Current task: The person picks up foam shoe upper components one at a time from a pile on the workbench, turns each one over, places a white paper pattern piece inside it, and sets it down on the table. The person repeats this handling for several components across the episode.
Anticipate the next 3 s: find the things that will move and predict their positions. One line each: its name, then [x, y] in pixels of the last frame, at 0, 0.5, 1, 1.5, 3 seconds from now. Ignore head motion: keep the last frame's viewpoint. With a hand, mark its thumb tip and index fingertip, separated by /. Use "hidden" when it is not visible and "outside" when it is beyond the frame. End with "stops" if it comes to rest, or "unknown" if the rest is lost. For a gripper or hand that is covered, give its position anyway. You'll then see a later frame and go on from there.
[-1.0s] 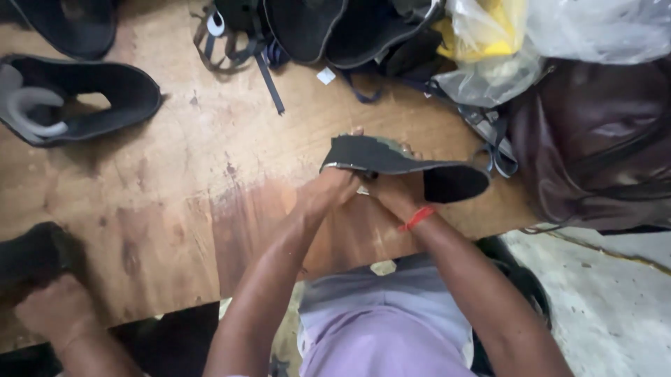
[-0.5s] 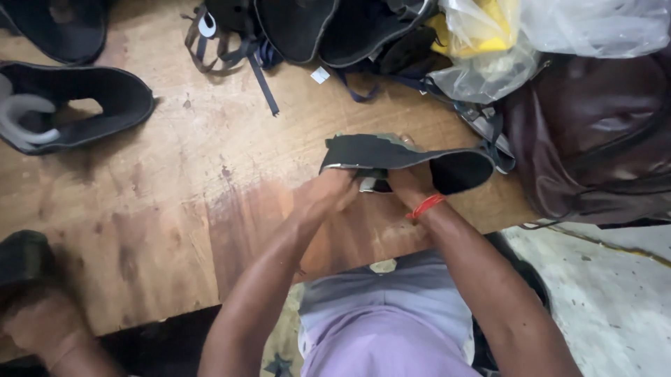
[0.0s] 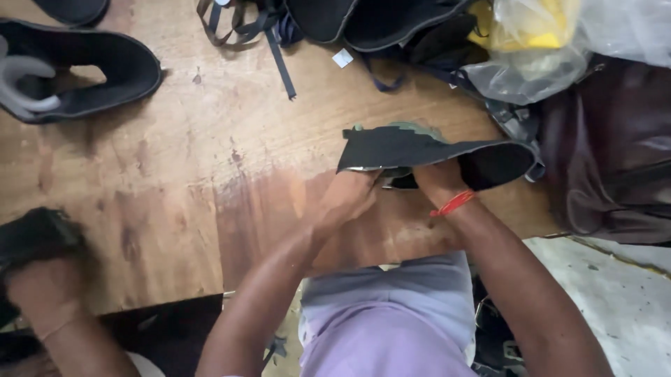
black and green foam shoe upper: [425, 153] [441, 158] [436, 159] [442, 165] [436, 186]
left hand: [378, 182]/[385, 169] [390, 190]/[403, 172] [392, 189]/[402, 174] [379, 208]/[379, 207] [414, 257]/[407, 216]
right hand: [410, 142]/[408, 133] [426, 151]/[422, 141] [432, 158]/[428, 143] [432, 170]/[430, 156] [413, 205]/[406, 187]

